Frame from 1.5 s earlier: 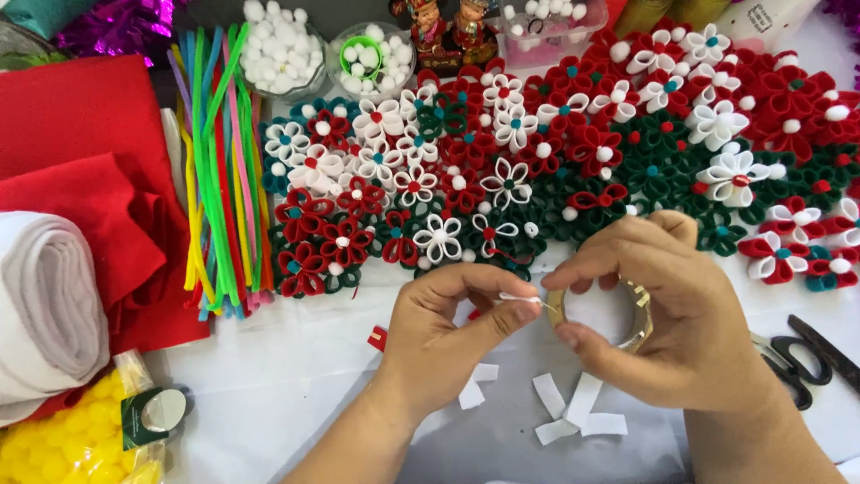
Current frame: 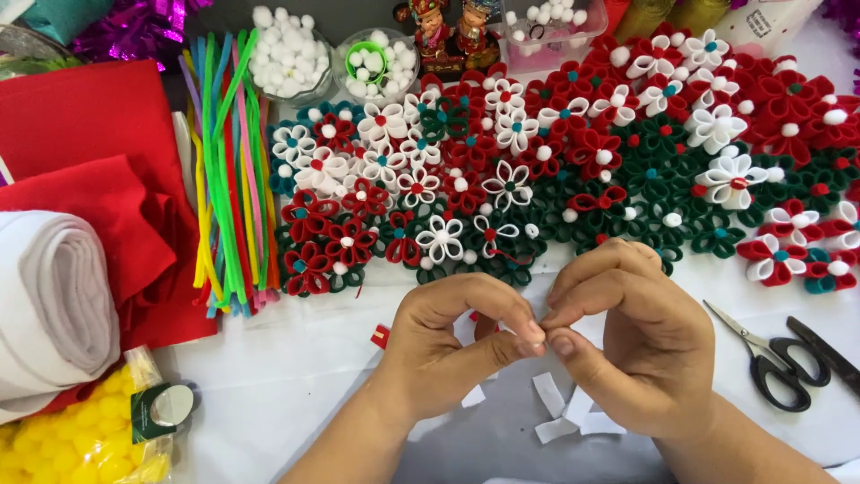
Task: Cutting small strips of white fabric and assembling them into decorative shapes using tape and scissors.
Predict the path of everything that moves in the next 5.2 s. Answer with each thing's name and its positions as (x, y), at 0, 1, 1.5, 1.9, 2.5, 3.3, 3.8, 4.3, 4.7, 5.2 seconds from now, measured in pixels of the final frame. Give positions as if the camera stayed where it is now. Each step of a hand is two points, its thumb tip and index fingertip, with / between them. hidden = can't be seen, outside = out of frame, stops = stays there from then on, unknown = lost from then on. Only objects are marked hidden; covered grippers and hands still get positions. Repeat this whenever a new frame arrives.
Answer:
white fabric strip: (535, 343) (537, 350) (529, 351) (531, 349) (545, 356) (534, 345) (516, 285) (519, 301) (522, 312) (522, 312)
white fabric strip: (486, 373) (486, 373) (486, 373) (486, 373) (486, 373) (486, 373) (486, 373) (486, 373) (486, 373) (499, 352)
left hand: (541, 342)/(530, 341) (544, 346)/(531, 343) (543, 362)/(529, 344) (548, 356)/(537, 349) (547, 355)/(538, 359) (553, 355)/(525, 338) (528, 298)/(506, 275) (536, 327)/(544, 323) (507, 312)/(521, 301) (503, 369)/(523, 351)
right hand: (551, 333)/(553, 327) (550, 344)/(554, 332) (559, 345)/(550, 315) (560, 347)/(561, 343) (548, 356)/(554, 341) (567, 335)/(595, 287) (618, 275)/(593, 255) (612, 267)/(597, 266) (620, 261)/(608, 258) (601, 238)/(592, 238)

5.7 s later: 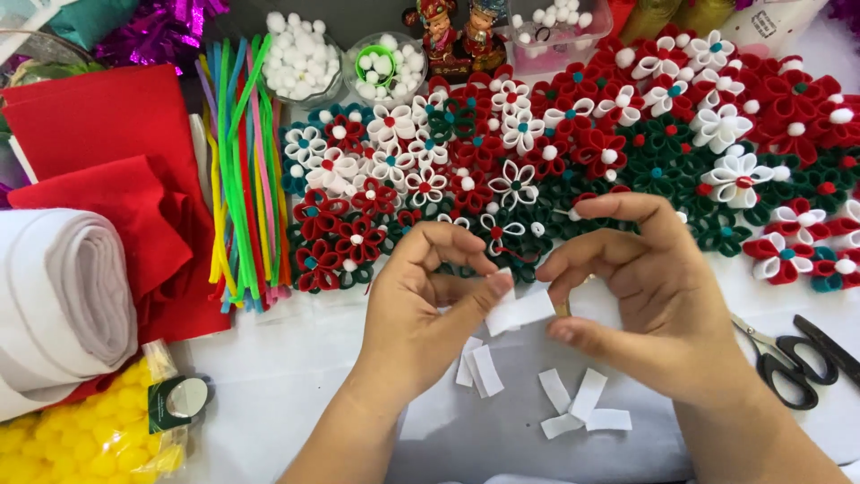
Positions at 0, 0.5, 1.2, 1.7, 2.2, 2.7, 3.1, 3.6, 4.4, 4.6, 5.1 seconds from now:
white fabric strip: (503, 285) (487, 274) (537, 326) (542, 309) (541, 298) (535, 308) (539, 304) (527, 305) (526, 296) stops
white fabric strip: (521, 311) (522, 341) stops
small piece of tape: (573, 237) (564, 241) (655, 276) (665, 253) (651, 260) (608, 244) (614, 250) (626, 259) (626, 251) (605, 251) (556, 321)
left hand: (508, 280)/(481, 255) (478, 265)/(440, 231) (530, 301)/(501, 256) (538, 317)/(515, 241) (541, 316)/(513, 234) (534, 321)/(472, 207) (555, 338)/(470, 207) (542, 307)/(493, 231) (538, 297)/(492, 221) (533, 294)/(495, 221) (530, 298)/(500, 226)
right hand: (557, 326)/(582, 214) (533, 344)/(580, 244) (567, 343)/(677, 268) (563, 322)/(682, 255) (560, 309)/(666, 260) (554, 317)/(619, 247) (559, 315)/(630, 250) (559, 323)/(641, 265) (583, 309)/(638, 248) (595, 301)/(615, 253) (569, 314)/(562, 313)

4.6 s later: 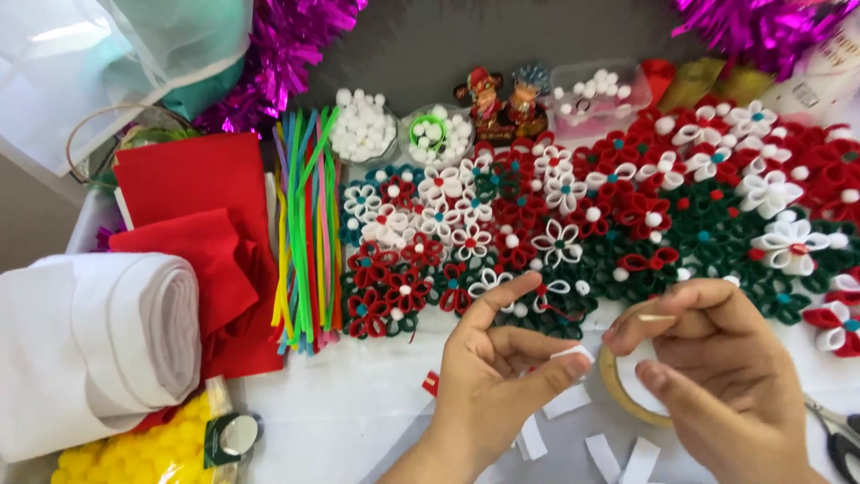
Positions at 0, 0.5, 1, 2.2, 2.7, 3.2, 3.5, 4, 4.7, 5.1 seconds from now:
white fabric strip: (572, 355) (574, 354) (585, 372) (587, 366) (583, 368) (579, 372) (574, 383) (575, 391) (594, 418) (574, 368)
small piece of tape: (654, 317) (605, 384) (602, 379) hidden hidden (597, 379) (590, 391) (587, 398) hidden hidden
left hand: (582, 357)/(541, 280) (579, 360)/(546, 286) (591, 380)/(563, 294) (599, 386)/(559, 289) (592, 376)/(567, 295) (587, 375)/(565, 303) (587, 385)/(562, 309) (583, 400)/(562, 333) (596, 417)/(577, 327) (584, 373)/(550, 297)
right hand: (646, 367)/(665, 320) (618, 378)/(612, 377) (606, 369)/(613, 372) (605, 358)/(609, 332) (607, 380)/(615, 342) (612, 370)/(616, 376) (603, 370)/(609, 382) (593, 380)/(598, 390) (595, 403)/(614, 364) (594, 376)/(592, 371)

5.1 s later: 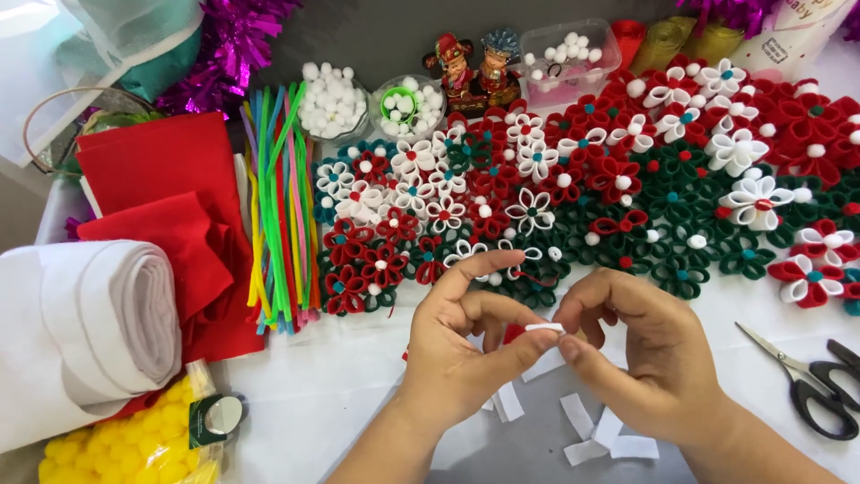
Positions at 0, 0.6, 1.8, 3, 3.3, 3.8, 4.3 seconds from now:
left hand: (553, 331)/(521, 261) (511, 291)/(477, 238) (536, 399)/(534, 372) unknown
right hand: (563, 334)/(562, 330) (561, 323)/(556, 323) (621, 282)/(612, 275) unknown

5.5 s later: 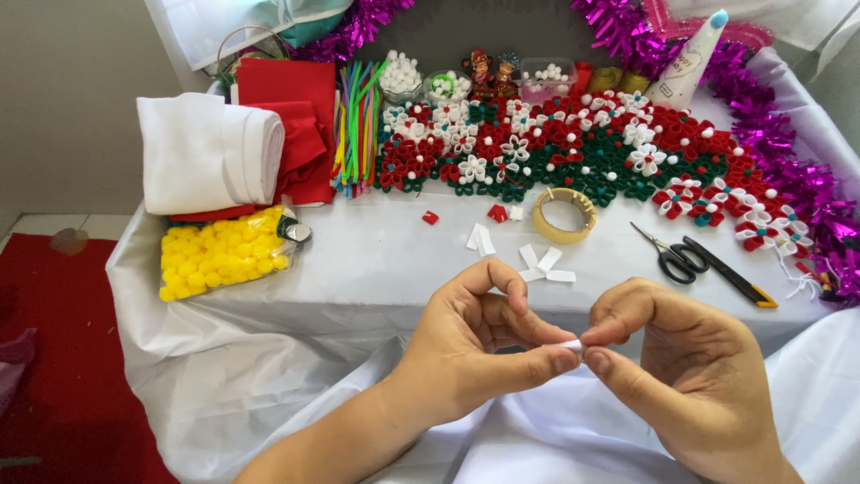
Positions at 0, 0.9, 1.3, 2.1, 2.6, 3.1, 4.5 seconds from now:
white fabric strip: (567, 347) (562, 338) (558, 345) (567, 365) (520, 280) (521, 214) (514, 210)
small bunch of white fabric strips: (480, 241) (480, 241) (480, 241) (480, 241) (480, 241) (480, 241) (467, 253)
left hand: (568, 359)/(520, 315) (567, 353)/(531, 310) (563, 360)/(524, 309) (562, 381)/(551, 297) (521, 289)/(501, 235) (471, 253)/(466, 232) (477, 265)/(467, 233)
right hand: (586, 352)/(593, 348) (586, 334)/(599, 331) (590, 344)/(588, 344) (568, 376)/(565, 327) (531, 297)/(533, 290) (534, 223)/(534, 225) (522, 225)/(515, 205)

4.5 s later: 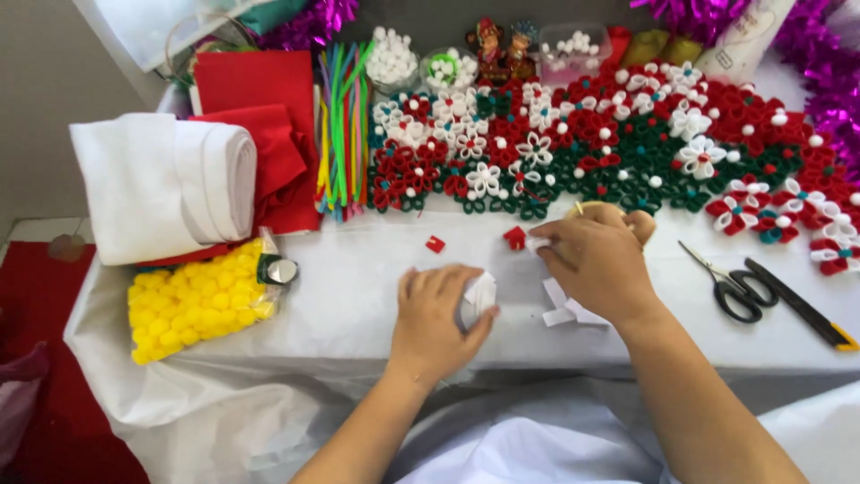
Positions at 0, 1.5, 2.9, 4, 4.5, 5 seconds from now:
white fabric strip: (537, 243) (523, 259) stops
small bunch of white fabric strips: (481, 290) hidden (593, 294) hidden hidden hidden
folded red fabric piece: (435, 243) (436, 254) (433, 256) (535, 352) (528, 350) (525, 353)
left hand: (494, 312)/(480, 273) (435, 262)/(436, 251) (435, 258)/(440, 253) (522, 360)/(512, 350) (515, 360)/(506, 350) (521, 363)/(504, 344)
right hand: (547, 256)/(537, 232) (551, 318)/(553, 304) (581, 207)/(578, 205) (554, 353)/(561, 348) (542, 350)/(549, 345) (593, 321)/(594, 293)

